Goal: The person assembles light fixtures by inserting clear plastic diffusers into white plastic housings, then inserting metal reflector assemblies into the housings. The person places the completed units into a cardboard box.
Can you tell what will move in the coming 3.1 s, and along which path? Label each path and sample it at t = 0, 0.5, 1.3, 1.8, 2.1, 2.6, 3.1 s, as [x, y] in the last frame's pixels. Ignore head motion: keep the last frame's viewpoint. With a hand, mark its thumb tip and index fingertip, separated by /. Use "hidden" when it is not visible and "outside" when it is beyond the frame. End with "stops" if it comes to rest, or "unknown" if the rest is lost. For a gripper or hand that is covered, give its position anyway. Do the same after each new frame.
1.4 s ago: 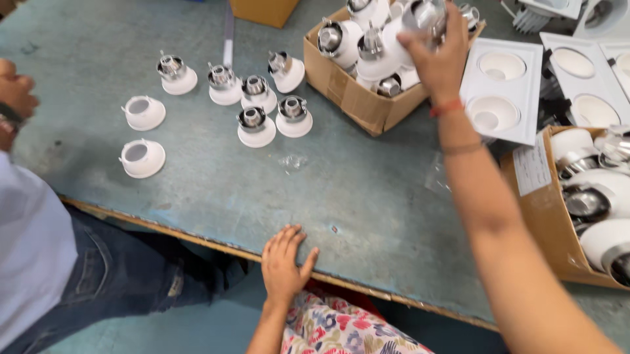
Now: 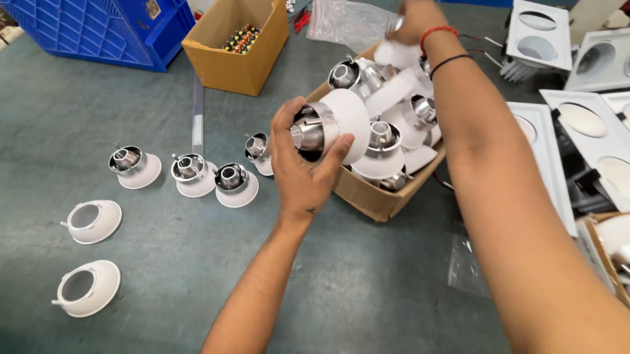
white housing with metal reflector: [330, 126] [301, 108] [146, 211] [146, 211] [146, 211] [173, 207] [206, 265]
white housing with metal reflector: [193, 174] [193, 174] [193, 174] [193, 174] [193, 174] [221, 180] [266, 240]
white housing with metal reflector: [235, 184] [235, 184] [235, 184] [235, 184] [235, 184] [260, 196] [310, 203]
white housing with metal reflector: [261, 153] [261, 153] [261, 153] [261, 153] [261, 153] [283, 155] [286, 170]
large white housing with metal reflector: [399, 44] [400, 59] [402, 85] [411, 111] stops
left hand: [348, 139]/[299, 103] [306, 105]/[275, 87] [208, 228]/[198, 225] [264, 281]/[255, 277] [216, 185]/[177, 176] [236, 177]/[205, 165] [280, 239]/[250, 225]

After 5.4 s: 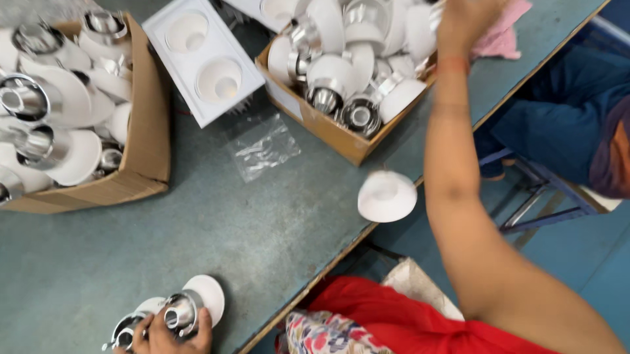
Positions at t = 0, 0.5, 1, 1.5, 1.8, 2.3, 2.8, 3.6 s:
white housing with metal reflector: [136, 327] [128, 334] [129, 333] [160, 304] [160, 304] [174, 264] [231, 186] hidden
white housing with metal reflector: [193, 307] [186, 315] [189, 299] outside outside outside [151, 302] hidden
white housing with metal reflector: [386, 197] [391, 308] [399, 318] hidden hidden hidden hidden hidden
left hand: [200, 310]/[166, 308] [197, 319]/[158, 317] [206, 300]/[168, 303] outside outside outside [179, 284]/[131, 296] outside
right hand: outside [379, 242]/[340, 251] [412, 312]/[380, 299] unknown

